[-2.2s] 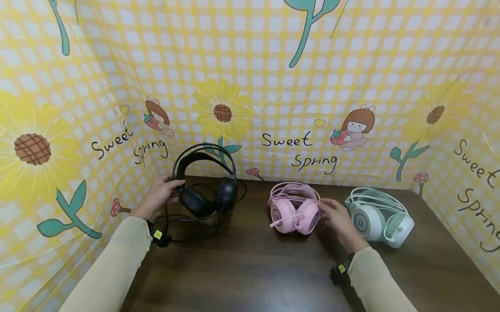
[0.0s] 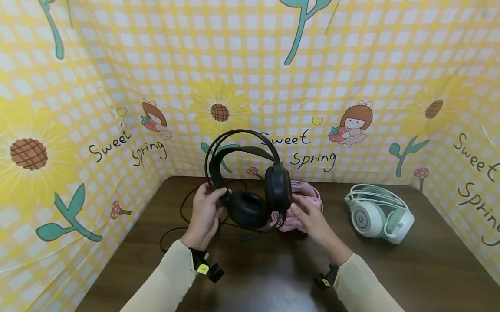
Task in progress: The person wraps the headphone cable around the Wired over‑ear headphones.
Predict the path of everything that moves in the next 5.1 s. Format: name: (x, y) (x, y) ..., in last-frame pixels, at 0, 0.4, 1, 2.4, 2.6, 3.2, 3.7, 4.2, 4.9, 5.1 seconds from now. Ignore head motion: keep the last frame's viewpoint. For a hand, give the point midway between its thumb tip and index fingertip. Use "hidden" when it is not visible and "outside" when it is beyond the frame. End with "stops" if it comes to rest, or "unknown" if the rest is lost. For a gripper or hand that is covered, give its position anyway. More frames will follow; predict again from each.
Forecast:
black wired over-ear headphones: (248, 183) (250, 190) (255, 192) (273, 211) (275, 211) (269, 207) (258, 197) (249, 178) (245, 173) (247, 173)
left hand: (214, 184) (215, 188) (223, 196) (236, 186) (240, 186) (234, 176) (213, 165) (195, 159) (196, 161) (201, 163)
right hand: (280, 198) (275, 205) (281, 197) (294, 191) (297, 190) (292, 191) (295, 187) (293, 192) (280, 201) (279, 201)

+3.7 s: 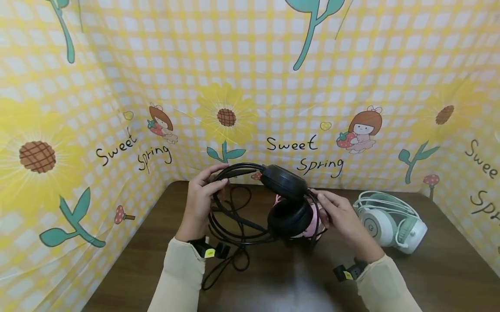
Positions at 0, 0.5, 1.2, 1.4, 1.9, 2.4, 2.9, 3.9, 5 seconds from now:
black wired over-ear headphones: (266, 203) (257, 183) (253, 178) (255, 178) (264, 180) (281, 191) (290, 201) (281, 210) (287, 244)
left hand: (220, 170) (202, 164) (203, 165) (208, 168) (227, 176) (253, 189) (270, 198) (264, 201) (264, 219)
right hand: (303, 193) (302, 198) (289, 208) (288, 207) (288, 206) (285, 211) (286, 218) (284, 229) (295, 229)

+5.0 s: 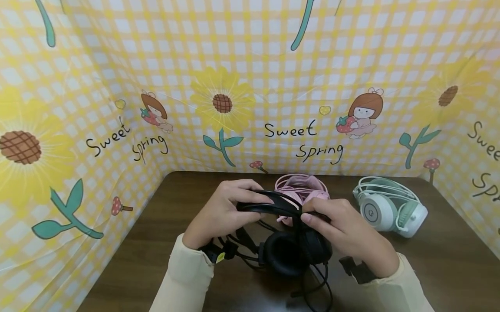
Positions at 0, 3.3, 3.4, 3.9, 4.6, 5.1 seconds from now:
black wired over-ear headphones: (285, 232) (283, 178) (279, 177) (274, 174) (257, 165) (252, 173)
left hand: (261, 208) (223, 159) (220, 158) (213, 157) (200, 156) (206, 156)
right hand: (294, 217) (285, 213) (284, 212) (286, 212) (283, 218) (286, 219)

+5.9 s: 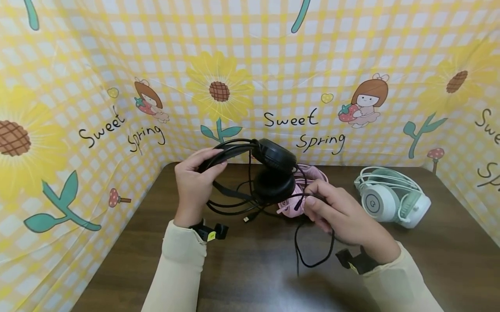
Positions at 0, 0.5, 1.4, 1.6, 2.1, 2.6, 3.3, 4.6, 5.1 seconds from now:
black wired over-ear headphones: (253, 175) (265, 192) (277, 218) (278, 222) (278, 229) (278, 237) (285, 243) (294, 221) (284, 189)
left hand: (217, 156) (230, 168) (246, 191) (247, 195) (247, 203) (244, 209) (242, 206) (230, 181) (206, 161)
right hand: (297, 203) (297, 205) (295, 211) (295, 213) (298, 211) (304, 214) (299, 206) (280, 178) (281, 217)

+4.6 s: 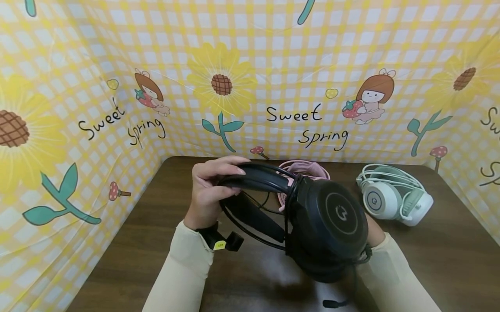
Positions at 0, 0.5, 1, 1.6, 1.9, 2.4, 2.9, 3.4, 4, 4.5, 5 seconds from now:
black wired over-ear headphones: (297, 218) (289, 186) (279, 164) (262, 150) (259, 148) (254, 146) (248, 145) (247, 149) (250, 160) (259, 168) (265, 178)
left hand: (233, 178) (209, 157) (208, 148) (190, 143) (189, 143) (190, 143) (194, 144) (199, 144) (210, 149) (222, 154) (229, 162)
right hand: (282, 174) (285, 215) (292, 207) (280, 202) (282, 204) (287, 204) (285, 207) (291, 210) (300, 216) (306, 219) (308, 223)

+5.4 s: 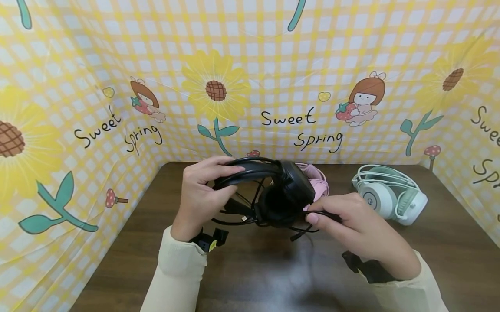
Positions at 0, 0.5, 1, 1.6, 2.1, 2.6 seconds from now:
black wired over-ear headphones: (266, 192) (272, 207) (275, 221) (275, 230) (277, 239) (278, 250)
left hand: (232, 174) (244, 186) (248, 200) (247, 206) (241, 214) (243, 222)
right hand: (297, 217) (301, 220) (302, 221) (301, 221) (302, 223) (306, 227)

